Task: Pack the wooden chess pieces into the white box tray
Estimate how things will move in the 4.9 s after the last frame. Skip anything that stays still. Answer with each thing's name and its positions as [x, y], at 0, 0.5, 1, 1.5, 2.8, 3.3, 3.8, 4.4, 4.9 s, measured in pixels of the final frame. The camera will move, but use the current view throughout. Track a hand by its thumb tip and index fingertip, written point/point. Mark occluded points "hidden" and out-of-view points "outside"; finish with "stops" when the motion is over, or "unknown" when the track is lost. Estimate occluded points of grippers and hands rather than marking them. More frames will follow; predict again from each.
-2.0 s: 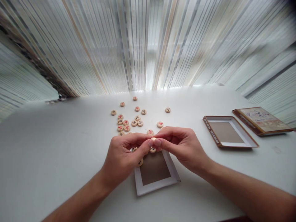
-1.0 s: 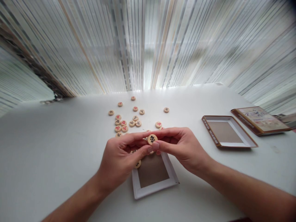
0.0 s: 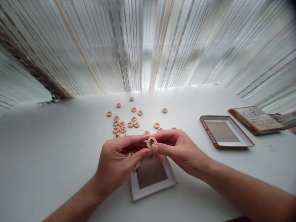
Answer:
left hand: [153, 151]/[154, 138] [154, 154]/[160, 143] [152, 152]/[156, 140] [147, 143]/[151, 136] [150, 141]/[150, 133] [152, 147]/[154, 137] [154, 151]/[158, 139] [154, 149]/[154, 134] [152, 151]/[157, 142]
right hand: [148, 153]/[144, 143] [146, 155]/[151, 154] [151, 157]/[145, 148] [150, 145]/[145, 136] [151, 150]/[149, 133] [150, 145]/[151, 148] [150, 145]/[156, 152] [151, 153]/[149, 144] [146, 158]/[156, 151]

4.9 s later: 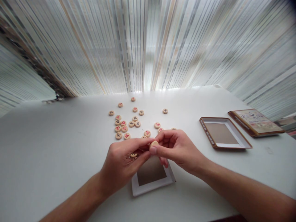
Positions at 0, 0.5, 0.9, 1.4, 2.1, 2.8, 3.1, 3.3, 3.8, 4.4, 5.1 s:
round wooden chess piece with black 象 character: [154, 146] [153, 145] [155, 146] [154, 147] [154, 144] [149, 139] [150, 141] [149, 145] [138, 164] [135, 164] [134, 163]
left hand: [152, 150]/[157, 141] [153, 152]/[156, 140] [153, 151]/[157, 142] [154, 153]/[160, 143] [152, 151]/[155, 138] [150, 143]/[149, 133] [152, 148]/[150, 137] [147, 138]/[147, 136] [136, 127]/[139, 134] [137, 129]/[141, 136] [137, 129]/[140, 136]
right hand: [147, 156]/[156, 150] [152, 145]/[157, 150] [149, 161]/[158, 150] [150, 154]/[158, 151] [148, 154]/[153, 147] [152, 145]/[149, 137] [151, 146]/[149, 141] [151, 149]/[149, 145] [141, 166]/[138, 165] [137, 166]/[134, 165] [136, 166]/[134, 165]

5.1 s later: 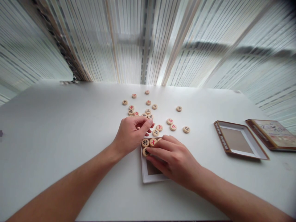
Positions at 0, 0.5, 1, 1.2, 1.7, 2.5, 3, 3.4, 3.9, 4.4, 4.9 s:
left hand: [153, 121]/[154, 128] [149, 115]/[151, 123] [138, 106]/[141, 115] [137, 105]/[140, 112] [135, 104]/[138, 110] [138, 104]/[139, 108] [127, 109]/[128, 110] [131, 114]/[131, 118] [130, 114]/[130, 117] [122, 109]/[126, 111] [125, 111]/[127, 114]
right hand: [148, 155]/[145, 154] [165, 139]/[163, 140] [182, 116]/[179, 119] [183, 114]/[180, 118] [182, 114]/[179, 118] [180, 115]/[177, 120] [179, 114]/[177, 120] [179, 115]/[176, 119] [178, 116]/[175, 121] stops

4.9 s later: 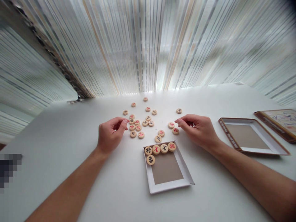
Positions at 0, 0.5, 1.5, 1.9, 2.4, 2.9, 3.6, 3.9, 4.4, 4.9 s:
round wooden chess piece with red 马 character: [145, 99] [145, 99] [145, 99] [145, 99] [146, 98] [144, 101] [156, 146] stops
left hand: [126, 122]/[129, 124] [130, 125]/[131, 126] [129, 123]/[131, 126] [130, 123]/[131, 126] [130, 124]/[132, 127] [131, 124]/[132, 126] [157, 145]/[158, 148] [157, 143]/[160, 142] [159, 149]/[163, 143] [161, 151]/[162, 144]
right hand: [177, 121]/[177, 126] [177, 121]/[177, 127] [171, 118]/[170, 122] [147, 102]/[148, 99] [143, 100]/[144, 95] [142, 103]/[144, 103] [154, 152]/[149, 141] [155, 153]/[154, 138] [154, 153]/[155, 142] [155, 152]/[156, 146]

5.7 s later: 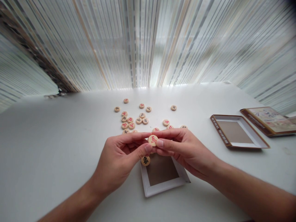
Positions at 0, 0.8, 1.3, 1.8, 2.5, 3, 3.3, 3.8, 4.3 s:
round wooden chess piece with red 马 character: [153, 141] [158, 148] [155, 146] [159, 148] [157, 150] [154, 146] [154, 143] [154, 141] [154, 140]
left hand: [159, 148]/[157, 134] [155, 154]/[163, 145] [153, 153]/[161, 140] [153, 155]/[164, 144] [155, 156]/[162, 144] [153, 154]/[157, 140] [153, 150]/[156, 139] [151, 148]/[154, 139] [152, 147]/[153, 137]
right hand: [153, 145]/[148, 133] [156, 162]/[157, 147] [156, 146]/[150, 141] [156, 168]/[158, 147] [156, 163]/[154, 151] [157, 166]/[148, 140] [156, 157]/[153, 140] [155, 157]/[154, 138] [155, 150]/[147, 134]

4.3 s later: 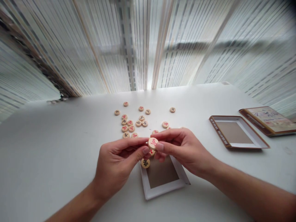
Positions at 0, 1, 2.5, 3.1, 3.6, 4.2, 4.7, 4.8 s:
round wooden chess piece with red 马 character: [153, 143] [151, 145] [151, 144] [154, 146] [155, 150] [153, 147] [157, 149] [156, 152]
left hand: [151, 149]/[151, 139] [154, 153]/[156, 139] [150, 149]/[152, 140] [153, 154]/[156, 140] [153, 156]/[161, 146] [153, 154]/[155, 141] [155, 158]/[161, 146] [155, 157]/[160, 145]
right hand: [154, 153]/[146, 137] [155, 155]/[151, 138] [154, 148]/[148, 150] [152, 160]/[149, 151] [149, 164]/[147, 155] [154, 154]/[144, 147] [152, 158]/[157, 157] [154, 154]/[157, 158]

